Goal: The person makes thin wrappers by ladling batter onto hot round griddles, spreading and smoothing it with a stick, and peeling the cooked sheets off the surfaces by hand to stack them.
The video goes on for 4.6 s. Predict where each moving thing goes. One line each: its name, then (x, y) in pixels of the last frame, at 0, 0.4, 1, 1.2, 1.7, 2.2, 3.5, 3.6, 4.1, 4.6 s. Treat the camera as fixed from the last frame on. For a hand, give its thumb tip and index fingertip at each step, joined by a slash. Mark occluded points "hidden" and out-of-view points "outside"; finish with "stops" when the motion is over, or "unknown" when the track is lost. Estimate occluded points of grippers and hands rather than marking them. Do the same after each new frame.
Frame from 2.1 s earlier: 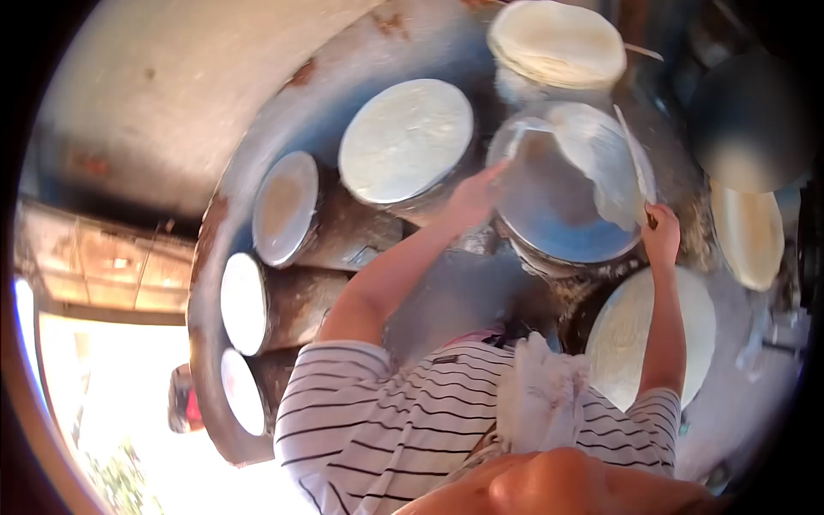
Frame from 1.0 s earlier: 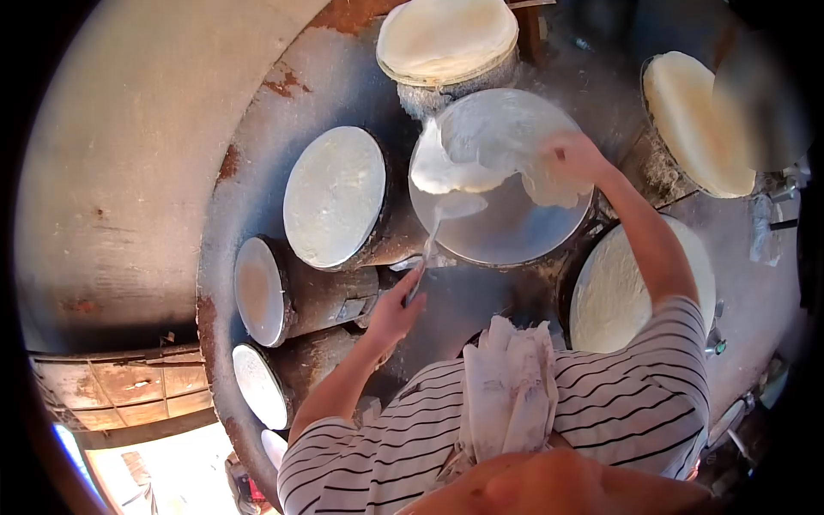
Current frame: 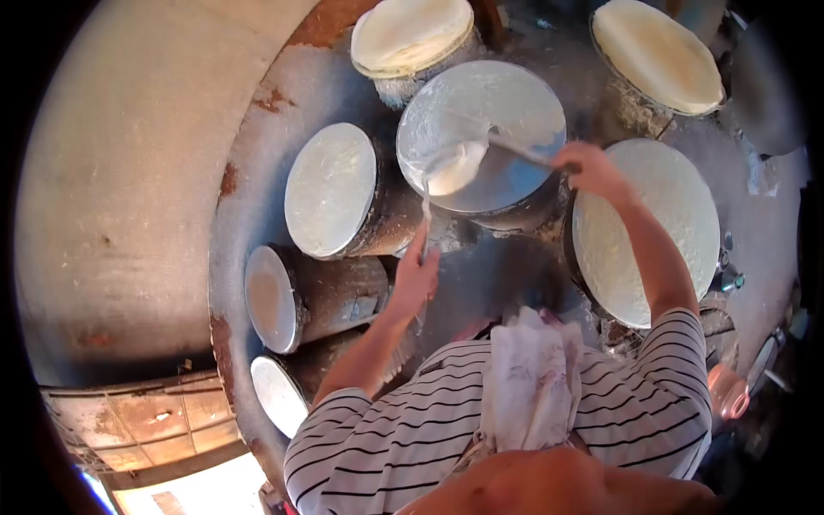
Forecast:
metal ladle: (427, 209) (316, 219) (263, 251) (278, 252) (358, 196) (449, 147) (355, 208) (325, 219) (229, 320) (249, 291)
flat wooden spreading stick: (518, 149) (388, 193) (412, 227) (473, 230) (519, 217) (524, 169) (461, 192) (457, 138) (348, 279) (269, 277)
left hand: (435, 259)/(423, 230) (319, 248)/(319, 217) (278, 287)/(270, 252) (290, 287)/(284, 250) (367, 236)/(361, 193) (448, 189)/(445, 151) (352, 214)/(345, 235) (320, 224)/(315, 243) (226, 320)/(228, 333) (249, 295)/(249, 292)
right hand: (576, 178)/(564, 166) (407, 231)/(413, 218) (423, 254)/(430, 242) (471, 268)/(480, 254) (525, 264)/(525, 251) (556, 226)/(558, 207) (498, 235)/(500, 219) (480, 191)/(480, 177) (374, 319)/(371, 300) (288, 304)/(283, 290)

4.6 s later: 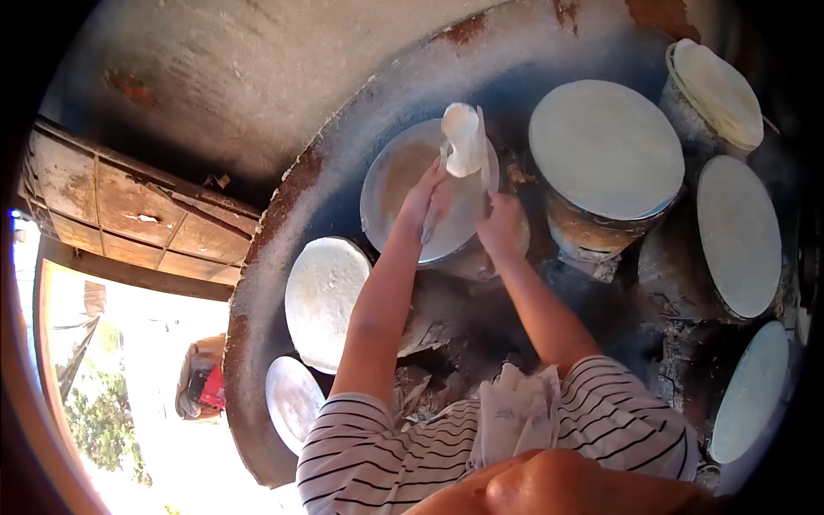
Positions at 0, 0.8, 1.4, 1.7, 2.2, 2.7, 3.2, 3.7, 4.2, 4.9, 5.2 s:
metal ladle: (444, 161) (394, 159) (356, 191) (347, 213) (366, 248) (395, 243) (420, 251) (428, 250) (421, 272) (311, 330) (299, 348)
flat wooden spreading stick: (485, 167) (458, 164) (440, 162) (457, 145) (401, 178) (405, 182) (416, 188) (413, 184) (467, 175) (400, 279) (458, 258)
left hand: (439, 166)/(444, 162) (400, 184)/(399, 168) (368, 219)/(360, 203) (360, 238)/(349, 220) (391, 271)/(372, 258) (424, 271)/(401, 257) (445, 280)/(421, 263) (458, 290)/(435, 274) (460, 298)/(433, 286) (354, 361)/(323, 339) (343, 387)/(314, 364)
right hand: (484, 219)/(488, 197) (473, 217)/(473, 209) (466, 208)/(457, 194) (485, 186)/(475, 173) (450, 182)/(438, 181) (459, 175)/(448, 177) (463, 160)/(449, 162) (461, 153)/(446, 158) (517, 147)/(499, 149) (418, 301)/(418, 294) (469, 287)/(469, 278)

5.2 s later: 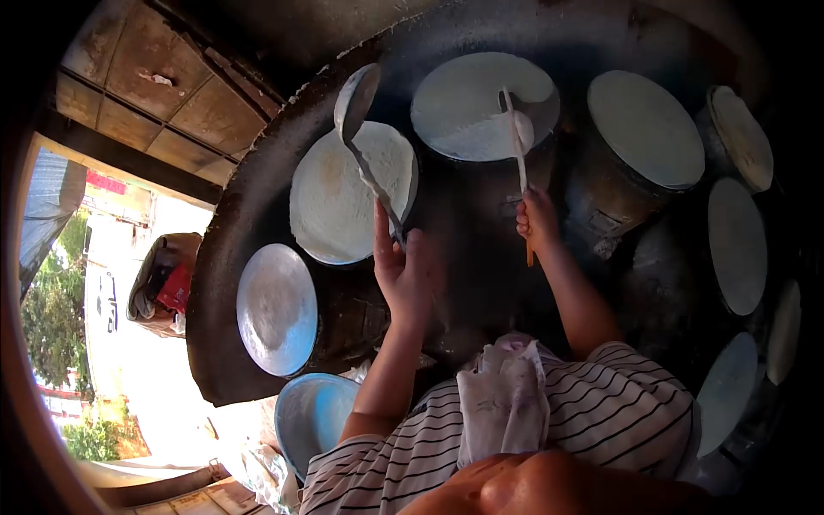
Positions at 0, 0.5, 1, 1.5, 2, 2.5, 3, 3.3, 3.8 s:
metal ladle: (368, 175) (389, 177) (470, 105) (508, 71) (477, 95) (503, 129) (316, 291) (325, 438) (336, 381)
flat wooden spreading stick: (519, 161) (544, 136) (556, 106) (531, 99) (537, 114) (483, 115) (537, 137) (451, 189) (307, 123)
left hand: (412, 233)/(376, 203) (428, 226)/(392, 196) (497, 145)/(466, 119) (511, 85)/(502, 73) (477, 92)/(478, 98) (505, 124)/(506, 133) (325, 323)/(345, 350) (322, 434)/(327, 437) (314, 377)/(316, 379)
right hand: (524, 190)/(522, 185) (566, 173)/(562, 165) (584, 138)/(578, 133) (565, 128)/(559, 118) (577, 135)/(569, 124) (550, 160)/(546, 146) (569, 185)/(569, 175) (497, 247)/(501, 237) (353, 128)/(356, 120)

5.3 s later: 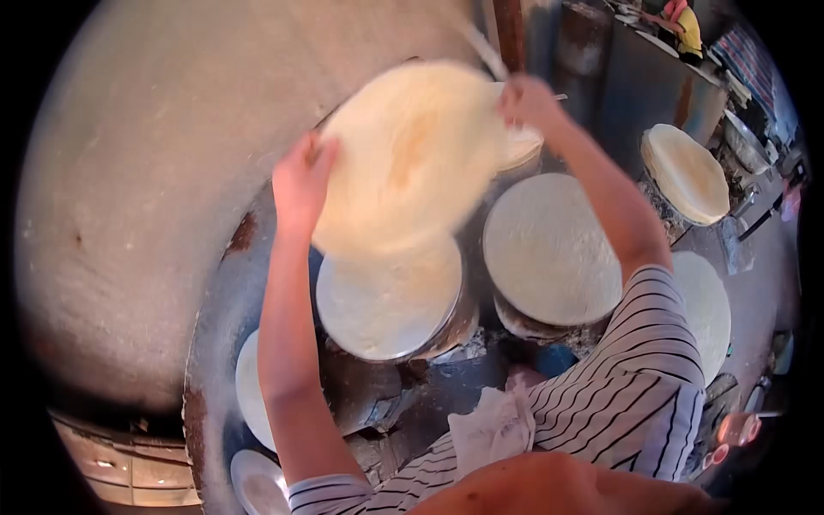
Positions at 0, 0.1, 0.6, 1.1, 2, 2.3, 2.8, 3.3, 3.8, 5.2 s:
flat wooden spreading stick: (487, 54) (547, 21) (543, 68) (540, 102) outside outside outside hidden outside outside
thin round cooked wrapper: (409, 154) (439, 70) (484, 109) (454, 129) hidden hidden hidden hidden hidden hidden
left hand: (327, 152)/(316, 162) (379, 78)/(368, 84) (443, 143)/(447, 137) (394, 388)/(387, 372) outside outside outside unknown
right hand: (499, 112)/(517, 107) (529, 53)/(542, 52) (534, 113)/(531, 110) (545, 165)/(536, 166) outside outside outside unknown

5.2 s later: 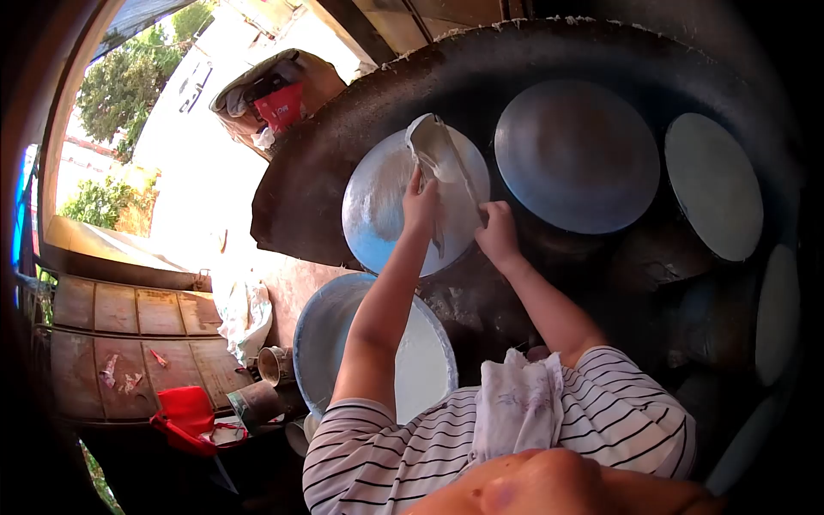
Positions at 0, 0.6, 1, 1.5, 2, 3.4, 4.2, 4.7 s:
metal ladle: (420, 174) (378, 197) (353, 232) (350, 214) (390, 229) (341, 286) (322, 326) (291, 380)
flat wooden spreading stick: (463, 174) (436, 174) (416, 172) (394, 170) (398, 175) (428, 197) (356, 271) (420, 290)
left hand: (434, 182)/(420, 165) (389, 209)/(376, 192) (350, 237)/(351, 257) (351, 233)/(365, 255) (387, 237)/(399, 255) (366, 277)/(337, 275) (351, 345)/(322, 321) (307, 396)/(286, 367)
right hand: (489, 227)/(486, 210) (469, 217)/(461, 205) (457, 205)/(447, 195) (434, 203)/(424, 198) (446, 181)/(437, 183) (483, 167)/(463, 170) (398, 295)/(391, 281) (416, 308)/(421, 294)

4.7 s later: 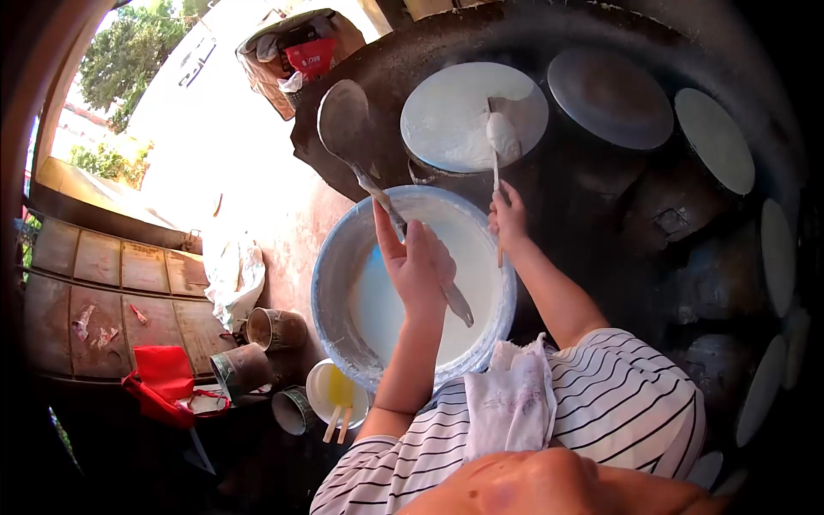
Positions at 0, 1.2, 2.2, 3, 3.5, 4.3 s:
metal ladle: (389, 209) (515, 99) (471, 91) (408, 102) (635, 26) (626, 62)
flat wooden spreading stick: (496, 174) (521, 92) (565, 120) (522, 124) (674, 122) (668, 96)
left hand: (413, 225)/(379, 199) (540, 123)/(509, 104) (472, 87)/(470, 93) (402, 88)/(398, 99) (627, 20)/(627, 31) (628, 75)/(622, 62)
right hand: (492, 191)/(494, 182) (561, 123)/(553, 111) (575, 142)/(568, 136) (539, 144)/(535, 135) (676, 166)/(676, 155) (670, 134)/(673, 121)

